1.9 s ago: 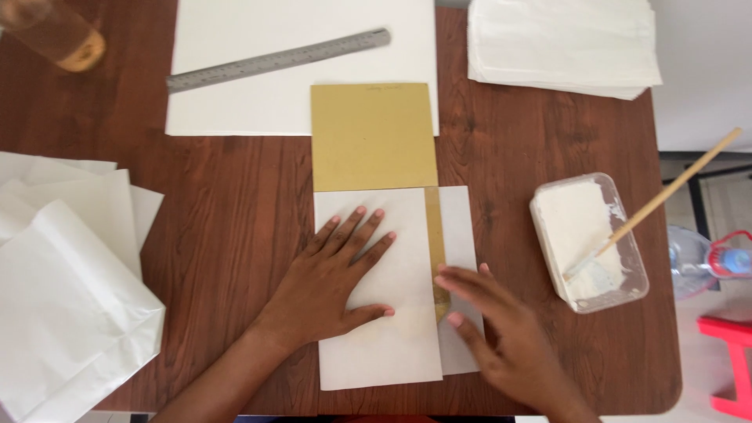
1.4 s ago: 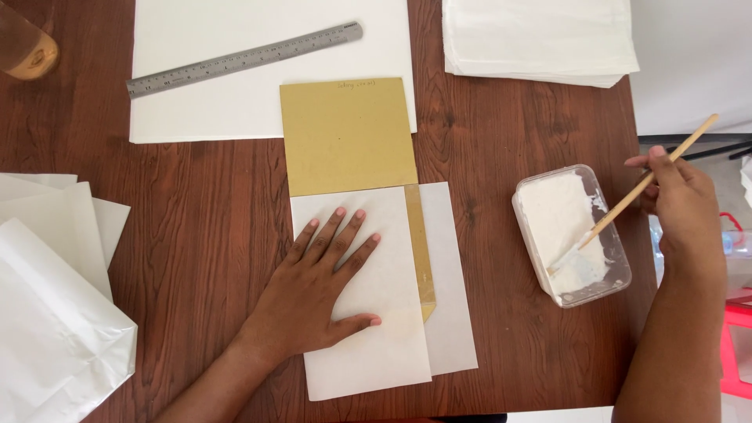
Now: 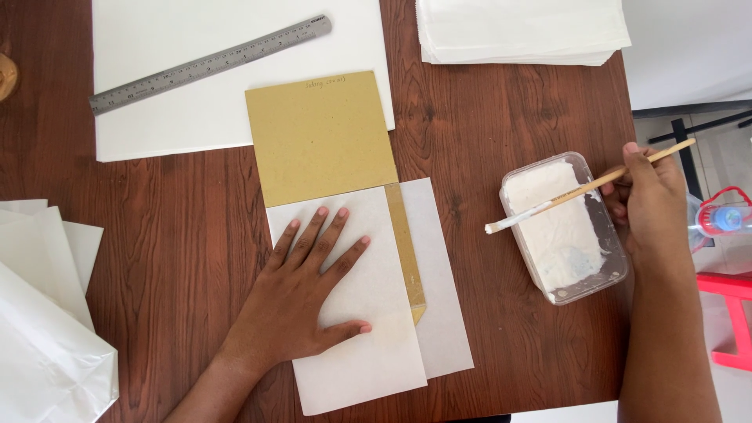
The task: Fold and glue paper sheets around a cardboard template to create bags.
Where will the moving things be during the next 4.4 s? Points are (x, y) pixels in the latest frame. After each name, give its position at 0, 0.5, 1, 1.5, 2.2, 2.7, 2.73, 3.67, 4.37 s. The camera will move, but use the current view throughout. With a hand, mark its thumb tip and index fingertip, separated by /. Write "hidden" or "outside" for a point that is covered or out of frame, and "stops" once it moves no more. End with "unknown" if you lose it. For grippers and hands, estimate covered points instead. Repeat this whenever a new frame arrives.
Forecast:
white paper sheet: (364, 294) (360, 298) (353, 306) (341, 305) (333, 309) (341, 307) (341, 308) (297, 314) (291, 296)
left hand: (375, 326)/(368, 237) (368, 330)/(361, 242) (363, 337)/(357, 246) (363, 282)/(357, 240) (363, 271)/(356, 208) (370, 305)/(366, 228) (378, 335)/(377, 245) outside (316, 360)/(284, 302)
right hand: (630, 146)/(632, 162) (694, 159)/(699, 175) (424, 307)/(407, 266) (425, 312)/(396, 278) (406, 310)/(390, 279) (399, 315)/(397, 277) (399, 315)/(398, 276) (413, 301)/(416, 269) (381, 341)/(374, 313)

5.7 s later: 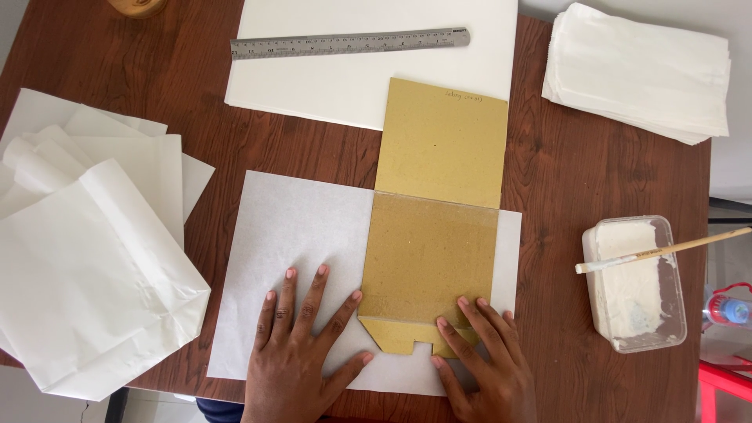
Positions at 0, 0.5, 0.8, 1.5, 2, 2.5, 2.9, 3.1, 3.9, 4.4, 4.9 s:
white paper sheet: (358, 286) (360, 289) (363, 291) (359, 313) (351, 326) (426, 332) (430, 327) (427, 323) (425, 319) stops
left hand: (372, 354)/(359, 291) (372, 354)/(358, 292) (375, 356)/(359, 294) (295, 408)/(199, 394) (325, 399)/(288, 382) outside (422, 372)/(435, 305) (420, 369)/(438, 294) (448, 306)/(451, 264) (443, 331)/(466, 271) (442, 307)/(468, 260)
right hand: (437, 355)/(442, 325) (438, 353)/(442, 326) (441, 357)/(444, 326) (441, 383)/(442, 339) (438, 382)/(433, 344) (467, 381)/(467, 338) (454, 376)/(454, 341) (457, 375)/(462, 336) (461, 367)/(466, 329) (463, 367)/(465, 331) (456, 363)/(462, 331)

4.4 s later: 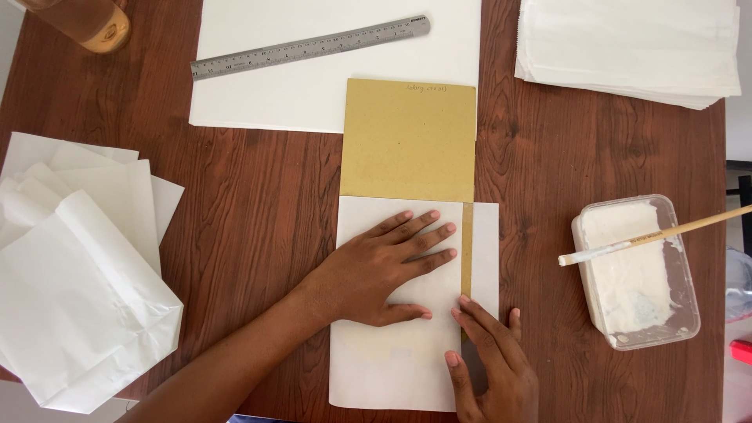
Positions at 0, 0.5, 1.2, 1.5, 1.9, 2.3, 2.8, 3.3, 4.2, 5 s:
left hand: (432, 314)/(453, 253) (431, 291)/(454, 241) (445, 278)/(469, 233) (448, 281)/(469, 233) (445, 286)/(467, 238) (444, 289)/(465, 240) (439, 300)/(460, 249) (410, 258)/(434, 209) (434, 290)/(443, 231) (442, 257)/(458, 222)
right hand: (453, 349)/(456, 313) (447, 347)/(451, 314) outside/(342, 355) outside/(329, 388) outside/(344, 347) outside/(317, 375) (414, 376)/(396, 362) (443, 285)/(446, 251) (445, 291)/(484, 230) (493, 255)/(490, 216)

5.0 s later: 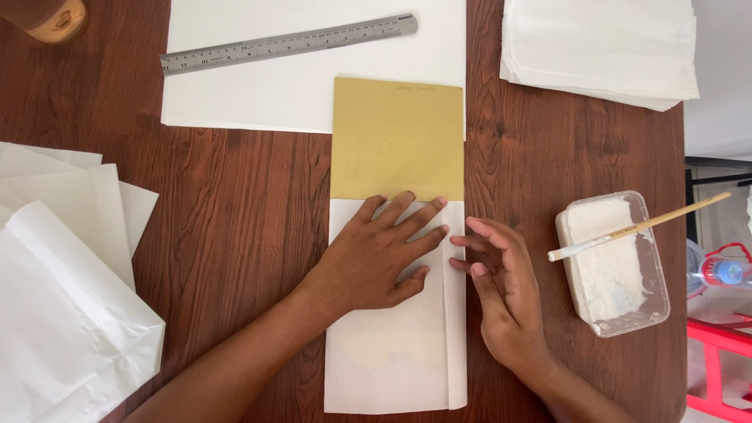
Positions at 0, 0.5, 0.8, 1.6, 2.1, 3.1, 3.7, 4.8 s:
white paper sheet: (396, 305) (376, 308) (368, 307) (355, 302) (370, 308) (360, 310) stops
yellow cardboard template: (396, 192) (361, 193) (353, 192) (340, 192) (346, 194) stops
left hand: (425, 266)/(440, 230) (431, 249)/(404, 230) (418, 247)/(414, 203) (390, 219)/(398, 188) (404, 232)/(395, 189) (392, 229)/(407, 202) (407, 251)/(388, 226) (395, 248)/(397, 221)
right hand: (477, 263)/(472, 224) (455, 266)/(432, 230) (445, 263)/(425, 231) (420, 410)/(434, 348) (450, 300)/(465, 334) (415, 338)/(404, 323) (416, 325)/(405, 283) (416, 322)/(403, 275)

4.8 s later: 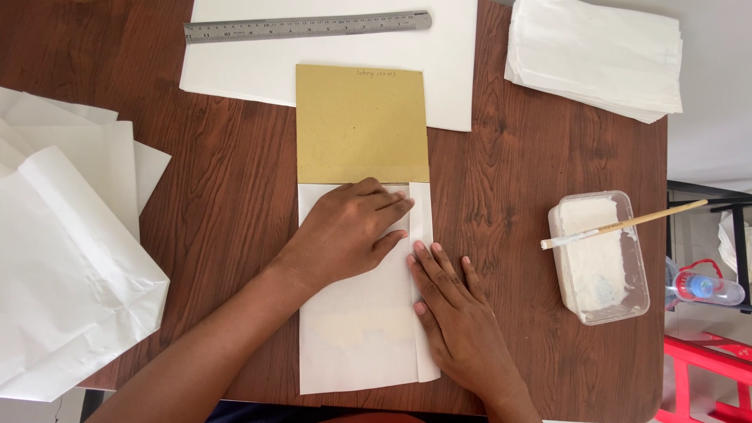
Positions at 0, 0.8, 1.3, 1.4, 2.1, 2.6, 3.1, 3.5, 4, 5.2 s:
white paper sheet: (367, 286) (365, 289) (352, 282) (353, 281) (355, 281) (357, 284) (359, 283) (354, 283) (347, 282) (341, 283)
left hand: (403, 231)/(407, 204) (409, 222)/(402, 208) (400, 213)/(417, 188) (389, 211)/(409, 186) (397, 227)/(422, 202) (395, 217)/(412, 196) (394, 215)/(408, 188) (391, 214)/(406, 185) (393, 223)/(404, 188) (399, 233)/(394, 185)
right hand: (419, 303)/(409, 257) (416, 308)/(420, 253) (416, 311)/(408, 261) (417, 309)/(409, 261) (414, 304)/(405, 259) (404, 356)/(437, 341) (442, 371)/(430, 357) (400, 360)/(401, 372) (384, 375)/(388, 373) outside/(370, 395)

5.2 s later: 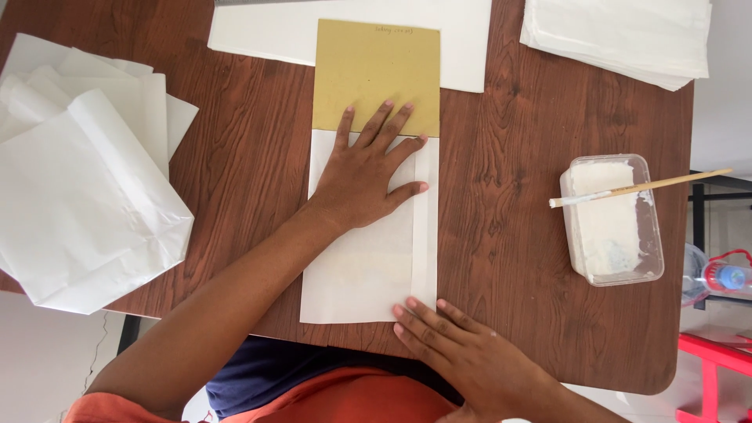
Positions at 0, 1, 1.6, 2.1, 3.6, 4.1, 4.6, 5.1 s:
white paper sheet: (371, 228) (378, 233) (373, 234) (364, 218) (367, 208) stops
left hand: (427, 184)/(423, 140) (428, 181)/(441, 135) (427, 190)/(428, 142) (416, 180)/(418, 147) (402, 188)/(406, 152) (405, 186)/(412, 135) (406, 180)/(415, 154) (419, 177)/(411, 157)
right hand: outside/(396, 329) outside/(290, 322) (450, 249)/(435, 226) (412, 274)/(415, 202) (414, 270)/(405, 250) (428, 250)/(425, 215) (427, 249)/(423, 220) (428, 253)/(415, 229)

